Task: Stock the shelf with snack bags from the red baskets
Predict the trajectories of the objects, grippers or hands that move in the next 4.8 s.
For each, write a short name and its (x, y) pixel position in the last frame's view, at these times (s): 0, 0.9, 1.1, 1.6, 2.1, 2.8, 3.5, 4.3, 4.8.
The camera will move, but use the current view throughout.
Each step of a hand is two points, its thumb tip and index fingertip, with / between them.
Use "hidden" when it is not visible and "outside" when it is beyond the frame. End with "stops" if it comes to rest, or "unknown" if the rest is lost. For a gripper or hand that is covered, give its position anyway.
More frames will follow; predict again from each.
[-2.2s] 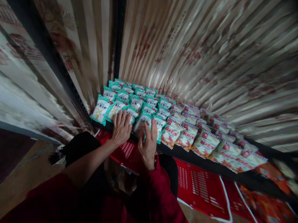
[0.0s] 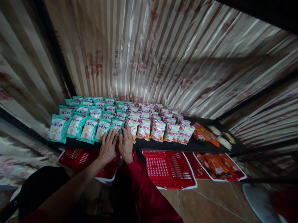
left hand: (116, 144)/(118, 134) (131, 147)/(131, 137) (132, 151)/(135, 141) (134, 148)/(138, 138) (137, 141)/(140, 132) (138, 142)/(141, 133) (146, 141)/(149, 134) unknown
right hand: (121, 135)/(122, 128) (133, 136)/(133, 129) (134, 135)/(133, 128) (137, 134)/(136, 127) (146, 135)/(147, 129) (145, 134)/(145, 128) (150, 136)/(148, 129) (159, 137)/(161, 130) (157, 137)/(159, 130)

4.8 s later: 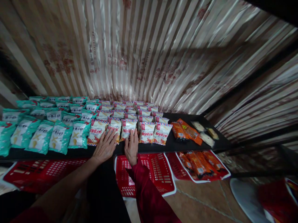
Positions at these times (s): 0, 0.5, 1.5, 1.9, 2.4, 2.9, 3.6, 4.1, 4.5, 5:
left hand: (116, 144)/(119, 134) (119, 149)/(123, 139) (119, 149)/(123, 140) (119, 150)/(123, 140) (119, 150)/(123, 140) (120, 151)/(123, 140) (118, 148)/(125, 141) (117, 148)/(124, 140) (118, 149)/(124, 140) (125, 146)/(130, 137)

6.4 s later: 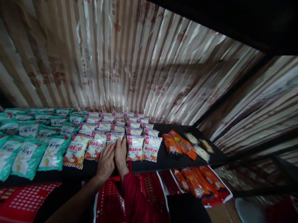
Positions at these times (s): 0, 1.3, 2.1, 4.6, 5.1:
left hand: (112, 155)/(117, 145) (116, 149)/(119, 139) (118, 148)/(121, 141) (123, 147)/(124, 142) (123, 146)/(124, 142)
right hand: (120, 138)/(123, 135) (111, 141)/(118, 133) (117, 121)/(117, 122) (116, 122)/(116, 123) (117, 123)/(117, 121)

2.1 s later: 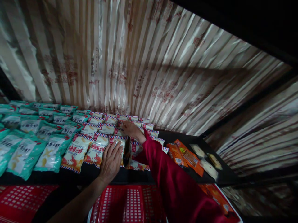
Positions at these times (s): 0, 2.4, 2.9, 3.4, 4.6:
left hand: (120, 155)/(124, 147) (126, 153)/(127, 148) stops
right hand: (121, 125)/(121, 126) (120, 126)/(119, 126) (120, 126)/(121, 124) (121, 121)/(123, 120) unknown

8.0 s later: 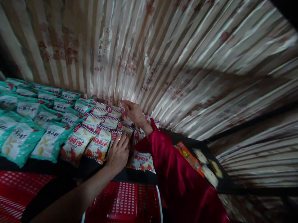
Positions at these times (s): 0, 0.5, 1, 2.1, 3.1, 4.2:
white and orange shrimp snack bag: (140, 158) (140, 158) (140, 158) (140, 154) (141, 153) (141, 151)
left hand: (127, 151)/(129, 148) (129, 151)/(132, 142) (127, 150)/(132, 140) (126, 156)/(131, 150) (125, 156)/(130, 150) (133, 164)/(140, 154)
right hand: (124, 105)/(121, 103) (147, 131)/(145, 120) (151, 183)/(148, 170) (140, 173)/(140, 160) (141, 167)/(145, 156) (137, 168)/(142, 156)

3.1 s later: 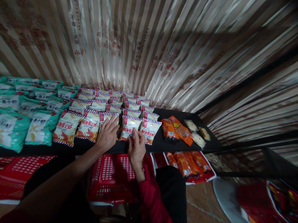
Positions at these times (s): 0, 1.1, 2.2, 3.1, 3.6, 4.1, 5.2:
left hand: (115, 131)/(120, 127) (123, 137)/(129, 128) (130, 140)/(136, 132) (82, 149)/(86, 136) (86, 140)/(87, 130) (94, 131)/(88, 121) (89, 133)/(85, 123)
right hand: (132, 138)/(134, 129) (129, 140)/(132, 130) (132, 146)/(135, 136) (98, 152)/(91, 142) (102, 148)/(96, 138) (107, 143)/(102, 135) (106, 139)/(104, 129)

